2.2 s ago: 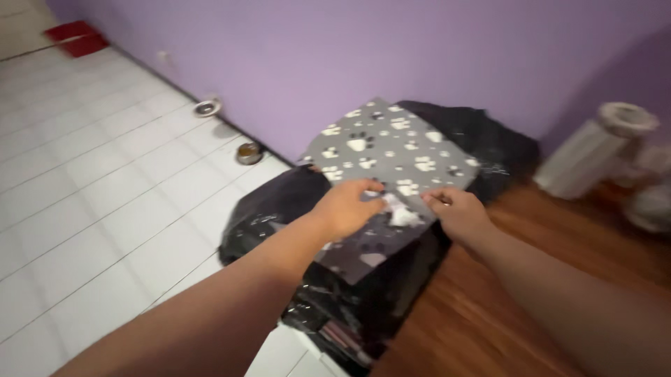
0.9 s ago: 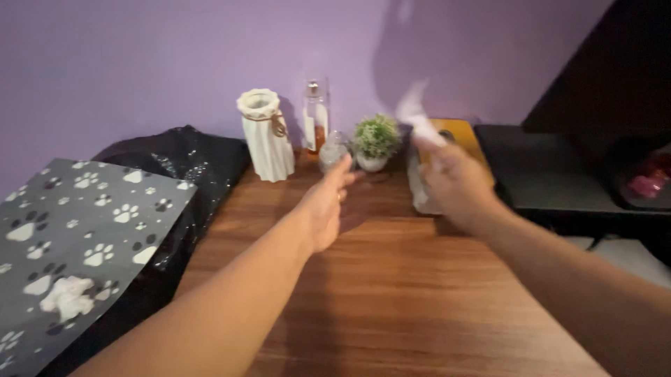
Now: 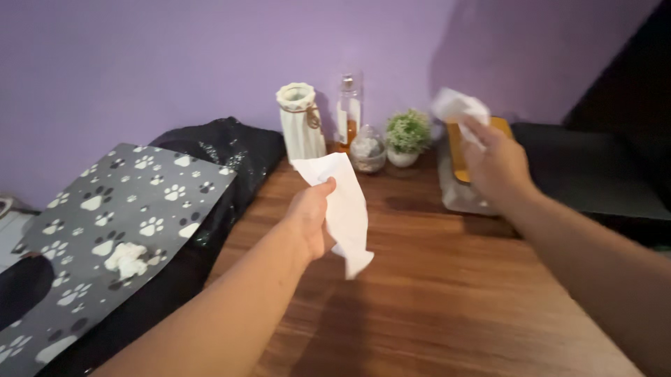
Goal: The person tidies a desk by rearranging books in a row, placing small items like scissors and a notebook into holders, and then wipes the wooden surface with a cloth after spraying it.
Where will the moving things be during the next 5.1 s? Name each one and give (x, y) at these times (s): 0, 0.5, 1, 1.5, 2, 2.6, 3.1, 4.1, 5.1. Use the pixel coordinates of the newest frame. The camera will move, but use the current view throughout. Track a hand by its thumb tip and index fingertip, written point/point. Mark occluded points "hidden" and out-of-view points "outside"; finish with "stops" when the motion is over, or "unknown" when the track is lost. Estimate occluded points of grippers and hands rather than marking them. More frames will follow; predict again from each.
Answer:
bunch of white tissue sheets: (343, 207) (432, 231) (541, 339) (634, 356) (532, 295) (475, 228) (488, 230) (382, 248) (462, 329)
left hand: (333, 181)/(353, 185) (430, 216)/(448, 228) (521, 268)/(522, 273) (455, 268)/(465, 272) (399, 257)/(410, 258) (375, 241)/(386, 242) (355, 238)/(368, 239) (256, 272)/(275, 270) (208, 319)/(229, 318)
right hand: (465, 146)/(464, 134) (492, 263)/(485, 246) (573, 336)/(566, 330) (562, 367)/(577, 327) (502, 309)/(497, 295) (488, 248)/(468, 233) (465, 233)/(460, 221) (375, 272)/(377, 268) (412, 336)/(422, 316)

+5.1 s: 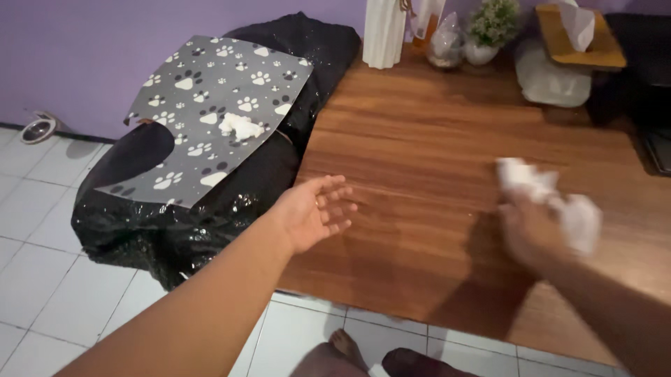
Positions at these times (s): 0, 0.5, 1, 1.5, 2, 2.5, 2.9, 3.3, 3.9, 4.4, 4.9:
bunch of white tissue sheets: (549, 200) outside (594, 276) (652, 300) outside (558, 244) (540, 200) (515, 171) (401, 154) (349, 206) (405, 226)
left hand: (328, 179)/(342, 182) (383, 202)/(399, 204) (445, 229)/(460, 231) (522, 225)/(538, 232) (551, 215)/(566, 225) (501, 190)/(516, 196) (382, 192)/(397, 193) (301, 204)/(320, 201) (247, 239)/(271, 231) (243, 244)/(269, 234) (291, 240)/(314, 231)
right hand: (499, 208)/(504, 196) (631, 263)/(636, 250) (587, 300)/(571, 295) (638, 338)/(628, 321) outside (591, 277)/(583, 256) (503, 237)/(520, 203) (472, 185)/(487, 159) (385, 185)/(385, 167) (368, 235)/(359, 215) (436, 255)/(423, 241)

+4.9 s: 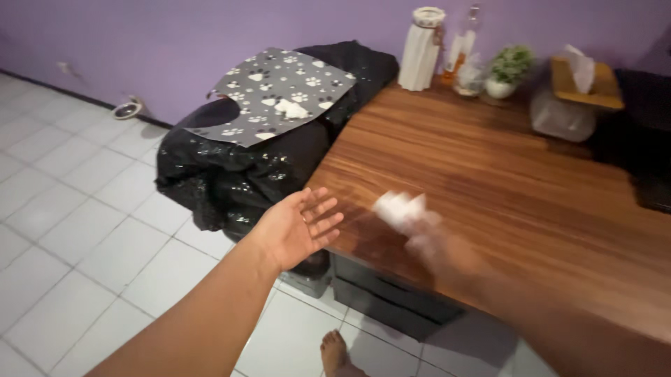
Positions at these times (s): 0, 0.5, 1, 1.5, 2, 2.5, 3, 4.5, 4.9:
bunch of white tissue sheets: (405, 213) (394, 219) (448, 172) (608, 174) (520, 118) (464, 111) (425, 107) (394, 130) (325, 185)
left hand: (308, 191)/(327, 192) (331, 161)/(348, 164) (359, 119)/(373, 124) (392, 116)/(405, 122) (400, 116)/(411, 121) (369, 115)/(379, 121) (347, 109)/(357, 114) (285, 138)/(304, 138) (276, 153)/(295, 153)
right hand: (426, 239)/(418, 231) (430, 233)/(432, 219) (448, 190)/(457, 183) (576, 179)/(590, 183) (504, 136)/(512, 126) (461, 133)/(453, 118) (429, 127)/(412, 114) (379, 175)/(363, 164) (348, 211)/(332, 192)

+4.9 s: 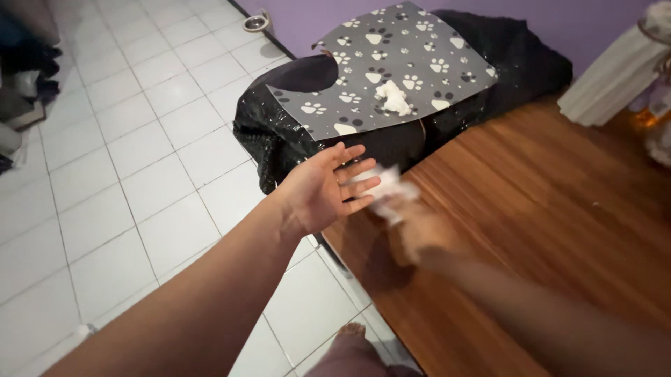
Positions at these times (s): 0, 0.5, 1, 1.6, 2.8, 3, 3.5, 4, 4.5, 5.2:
bunch of white tissue sheets: (387, 193) (421, 219) (499, 188) (577, 162) (510, 235) outside outside outside outside outside
left hand: (339, 147)/(362, 152) (370, 161)/(392, 165) (373, 176)/(395, 182) (364, 165)/(384, 168) (421, 147)/(438, 159) (473, 164)/(489, 181) (605, 291)/(616, 319) outside outside outside
right hand: (398, 233)/(392, 204) (480, 240)/(462, 228) (486, 233)/(468, 211) (536, 197)/(523, 177) (511, 276)/(496, 250) outside outside outside outside outside

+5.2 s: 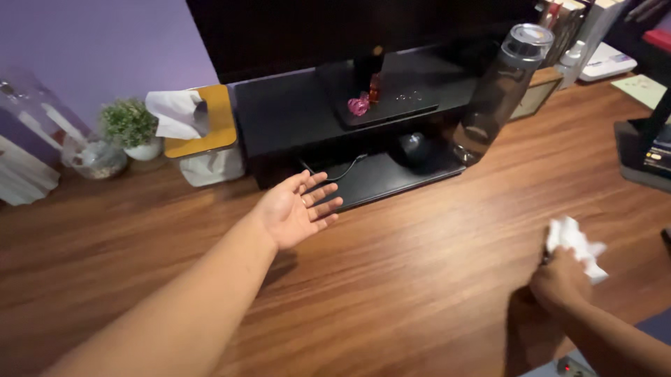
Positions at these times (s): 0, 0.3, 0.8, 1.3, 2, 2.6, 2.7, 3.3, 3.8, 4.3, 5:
bunch of white tissue sheets: (574, 247) (382, 222) (533, 177) (389, 106) (325, 87) (346, 76) (346, 79) (338, 79) (275, 116) (261, 156) (249, 72)
small pink trinket: (359, 105) (359, 105) (359, 105) (330, 96) (267, 117) (254, 113) (252, 114) (223, 121) (205, 132) (204, 139) (178, 157)
left hand: (307, 174)/(325, 178) (329, 159)/(347, 163) (357, 111)/(347, 103) (340, 106)/(325, 100) (270, 123)/(269, 129) (255, 117)/(261, 129) (251, 119)/(258, 132) (220, 123)/(231, 139) (200, 132)/(215, 144) (197, 138)/(211, 151) (176, 158)/(190, 171)
right hand: (530, 245)/(528, 244) (405, 226)/(390, 224) (545, 171)/(534, 169) (415, 138)/(396, 121) (353, 106)/(329, 93) (331, 95)/(338, 78) (338, 101)/(339, 83) (308, 92)/(329, 90) (309, 138)/(292, 131) (296, 142)/(284, 145) (264, 98)/(260, 79)

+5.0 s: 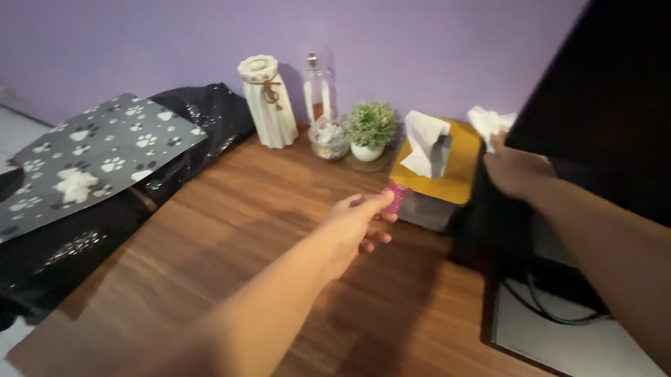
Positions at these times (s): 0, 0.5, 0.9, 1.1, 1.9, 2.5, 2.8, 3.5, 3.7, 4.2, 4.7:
bunch of white tissue sheets: (492, 126) (453, 220) (568, 190) (576, 177) (493, 164) (547, 190) (534, 162) (498, 148) (481, 186) (462, 223) (444, 247)
small pink trinket: (395, 199) (429, 197) (422, 195) (416, 197) (419, 200) (412, 204) (386, 196) (377, 193) (382, 194) (406, 202) (400, 207)
left hand: (390, 195)/(390, 207) (420, 188)/(421, 200) (413, 190)/(416, 203) (406, 191)/(406, 204) (410, 196)/(408, 208) (400, 199)/(403, 209) (376, 190)/(381, 204) (367, 187)/(373, 200) (374, 188)/(378, 200) (399, 194)/(402, 205) (392, 200)/(391, 213)
right hand: (491, 160)/(496, 136) (486, 258)/(462, 230) (522, 227)/(553, 196) (527, 199)/(555, 172) (484, 205)/(486, 175) (494, 223)/(526, 194) (488, 180)/(514, 162) (475, 184)/(491, 156) (481, 237)/(478, 199) (513, 260)/(491, 236) (497, 265)/(471, 245)

